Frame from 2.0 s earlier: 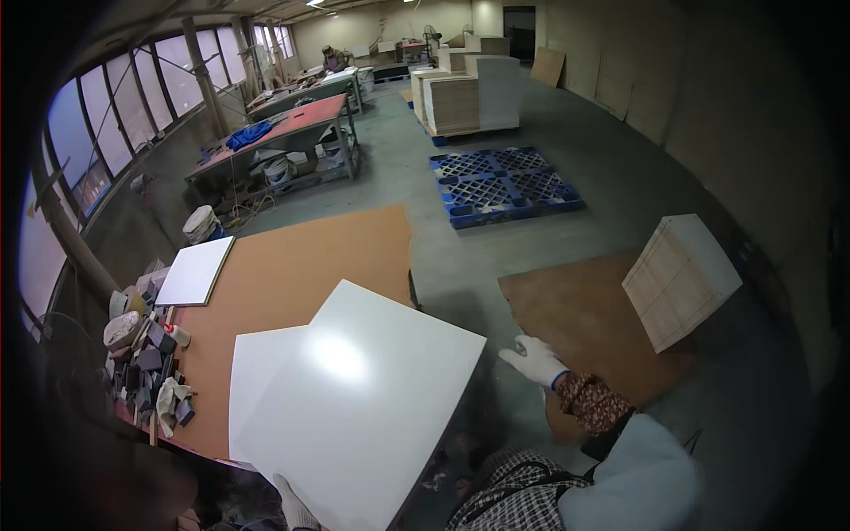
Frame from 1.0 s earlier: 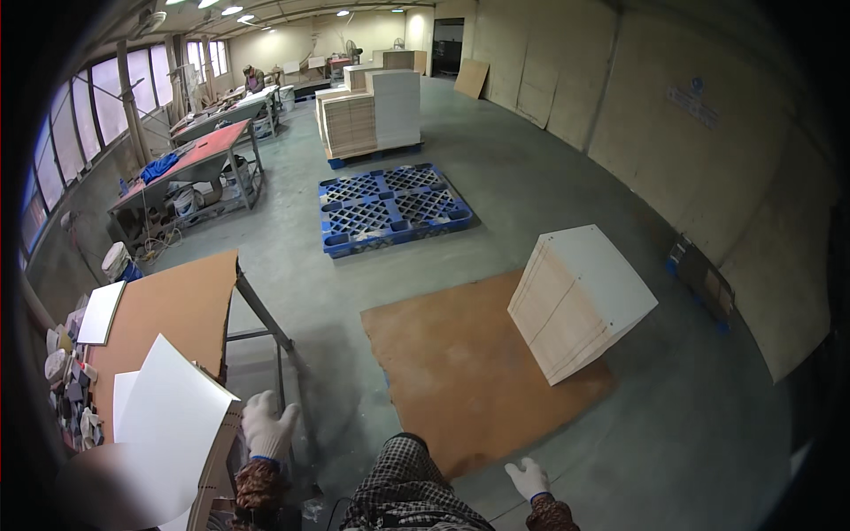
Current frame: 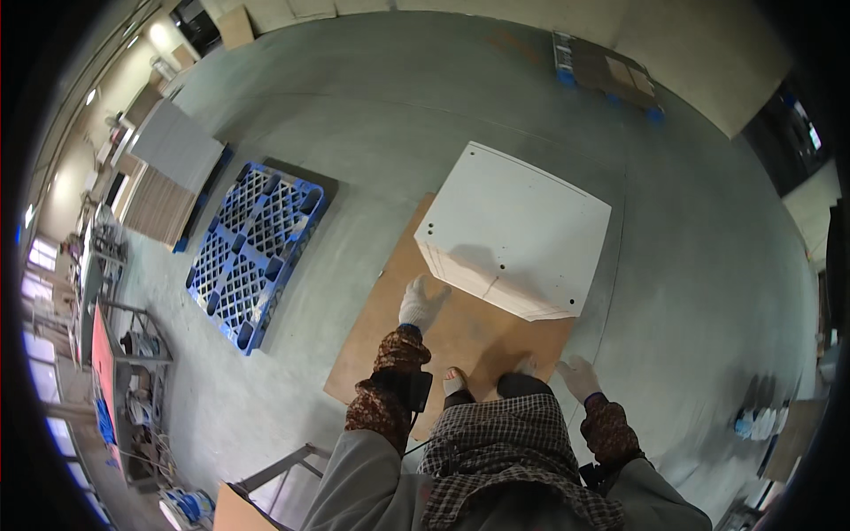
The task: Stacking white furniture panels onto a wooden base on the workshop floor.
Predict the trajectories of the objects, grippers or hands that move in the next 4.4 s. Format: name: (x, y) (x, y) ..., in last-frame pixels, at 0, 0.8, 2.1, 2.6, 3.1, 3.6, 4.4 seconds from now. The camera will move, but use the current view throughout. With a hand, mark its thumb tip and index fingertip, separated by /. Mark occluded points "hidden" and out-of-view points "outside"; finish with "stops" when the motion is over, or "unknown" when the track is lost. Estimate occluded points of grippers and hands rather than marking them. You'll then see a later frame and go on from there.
white panel with drilled holes on one side: (519, 228) (539, 237) (599, 258) (605, 198) (546, 89) (476, 139) (497, 213)
left hand: (446, 289)/(420, 276) (451, 233)/(440, 226) (512, 254)/(494, 248) (534, 236)/(525, 239) (549, 76)/(537, 120) (412, 95)/(424, 89) (429, 197)/(432, 194)
right hand: (557, 363)/(566, 364) (573, 306)/(578, 313) (646, 344)/(642, 353) (647, 239)/(645, 240) (513, 102)/(520, 128) (534, 236)/(544, 242) (536, 287)/(548, 297)

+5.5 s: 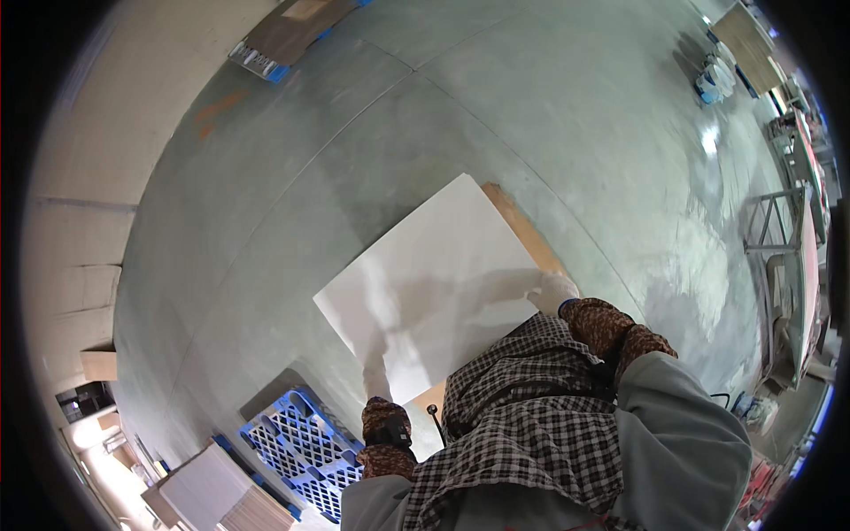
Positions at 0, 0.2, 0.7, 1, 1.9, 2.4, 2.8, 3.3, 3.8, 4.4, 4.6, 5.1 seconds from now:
left hand: (381, 326)/(375, 325) (382, 359)/(377, 358) (379, 355)/(375, 358) (393, 380)/(392, 405) (484, 286)/(495, 290) (487, 315)/(499, 321) (413, 372)/(421, 380) (415, 365)/(423, 373) (403, 364)/(395, 372) (402, 360)/(404, 355) (403, 364)/(404, 360) (412, 387)/(417, 399)
right hand: (531, 295)/(545, 281) (534, 292)/(548, 285) (532, 290)/(550, 282) (513, 246)/(519, 227) (457, 201)/(458, 190) (453, 186)/(461, 171) (381, 219)/(389, 212) (359, 220)/(375, 211) (452, 182)/(454, 151) (511, 192)/(525, 183) (527, 214)/(541, 211) (461, 191)/(459, 165)

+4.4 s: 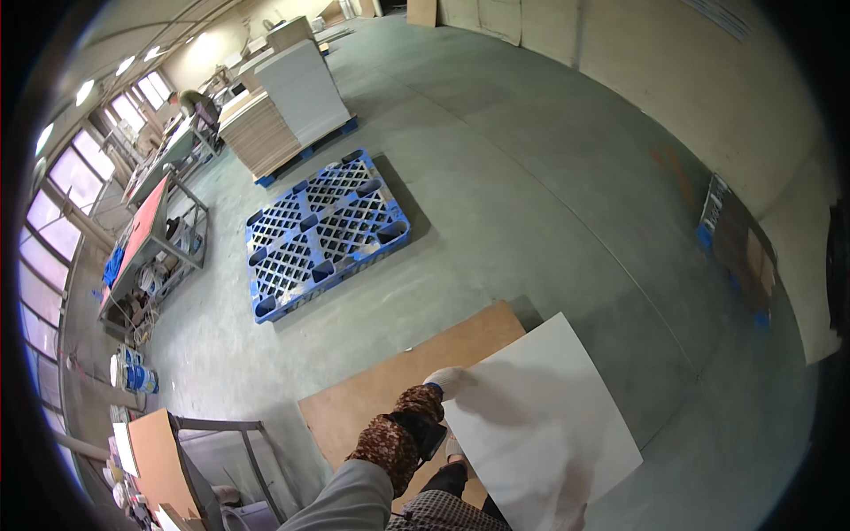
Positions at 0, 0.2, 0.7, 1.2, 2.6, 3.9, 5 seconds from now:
left hand: (474, 383)/(475, 383) (470, 384)/(470, 383) (439, 386)/(419, 385) (444, 388)/(448, 390) (494, 478)/(503, 482) (519, 466)/(507, 473) (487, 423)/(470, 429)
right hand: (609, 489)/(610, 498) (586, 502)/(580, 511) (626, 450)/(645, 446) (585, 357)/(590, 360) (629, 452)/(637, 455) (642, 420)/(644, 424) (620, 383)/(625, 390)

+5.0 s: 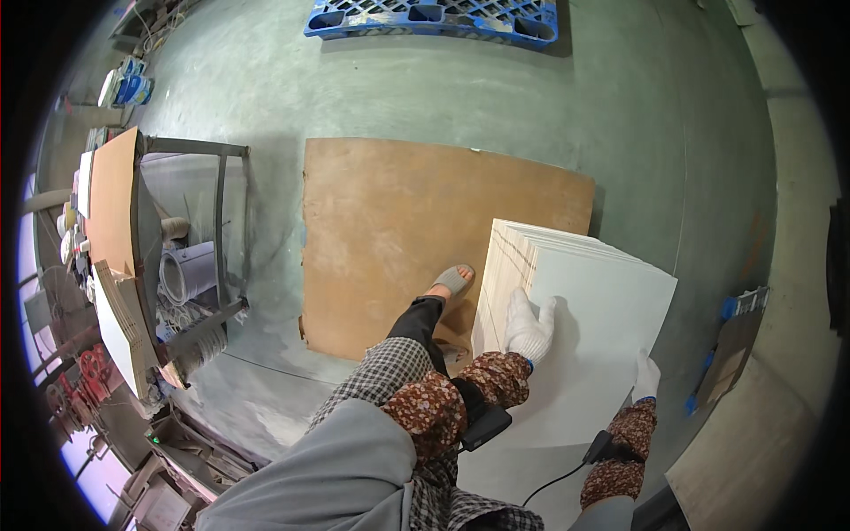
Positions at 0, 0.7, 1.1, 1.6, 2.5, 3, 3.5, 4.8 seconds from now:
left hand: (554, 304)/(524, 291) (589, 245)/(585, 235) (616, 187)/(606, 180) (685, 286)/(700, 272) (703, 328)/(685, 301) (701, 313)/(688, 288) (722, 228)/(721, 223) (643, 139)/(613, 143)
right hand: (644, 353)/(637, 359) (565, 418)/(558, 439) (576, 383)/(567, 381) (572, 349)/(546, 340) (590, 344)/(562, 324) (578, 338)/(557, 320) (584, 384)/(565, 390) (577, 377)/(559, 369)

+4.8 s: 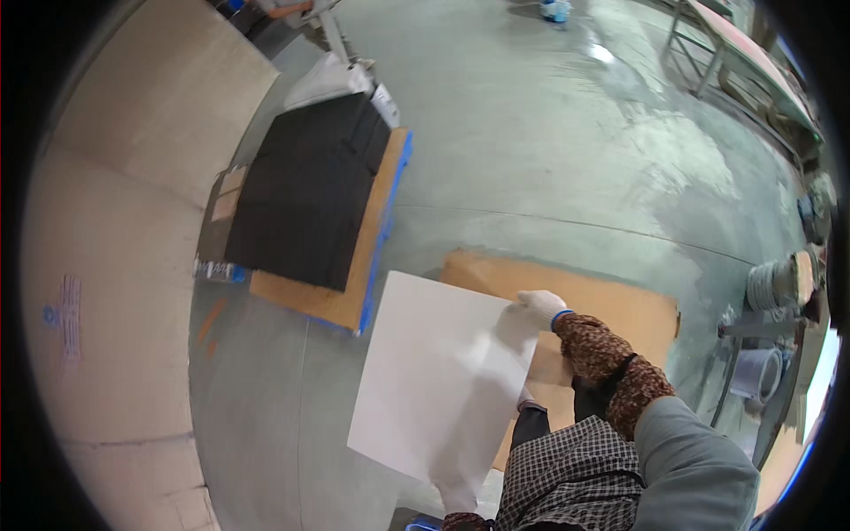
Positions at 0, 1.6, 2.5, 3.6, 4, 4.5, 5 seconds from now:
left hand: (439, 473)/(455, 461) (361, 376)/(339, 377) (347, 336)/(347, 343) (380, 468)/(388, 470) (383, 462)/(400, 456) (402, 463)/(416, 464) (438, 469)/(455, 479)
right hand: (517, 306)/(528, 305) (503, 363)/(517, 363) (496, 355)/(513, 357) (514, 314)/(524, 306) (501, 311)/(512, 312) (580, 399)/(586, 397) (631, 491)/(629, 501)

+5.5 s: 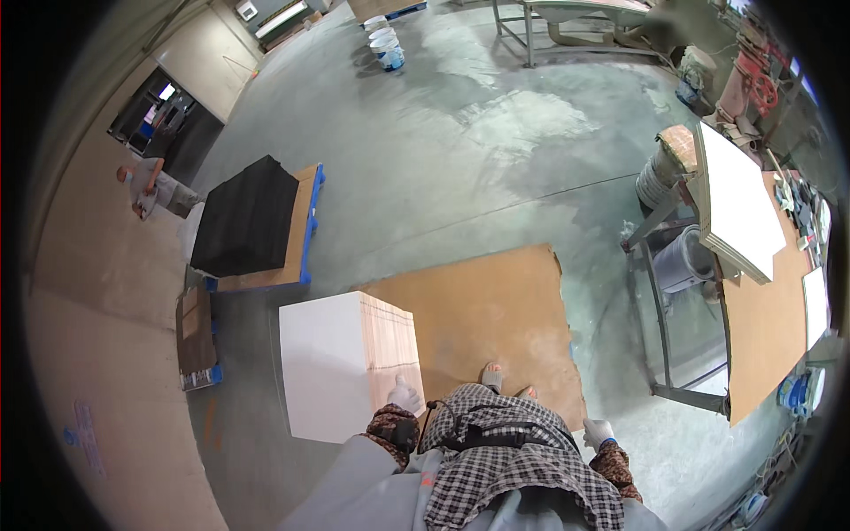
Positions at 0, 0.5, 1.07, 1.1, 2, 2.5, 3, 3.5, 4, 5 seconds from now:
bundle of glossy white panels: (733, 199) (733, 199) (733, 199) (733, 199) (725, 199) (719, 195) (722, 199) (725, 196) (725, 213) (722, 240)
left hand: (399, 372)/(413, 390) (400, 361)/(409, 378) (450, 335)/(454, 358) (452, 336)/(456, 358) (498, 278)/(506, 294) (534, 289)/(541, 305) (605, 236)/(599, 254) (665, 137)/(653, 147) (693, 128)/(688, 135) (687, 190)/(683, 205)
right hand: (584, 421)/(583, 429) (586, 406)/(586, 414) (651, 362)/(643, 375) (660, 350)/(650, 363) (727, 243)/(715, 247) (721, 242)/(713, 243) (719, 244)/(708, 244) (727, 251)/(712, 252) (720, 267)/(714, 264) (752, 328)/(742, 329)

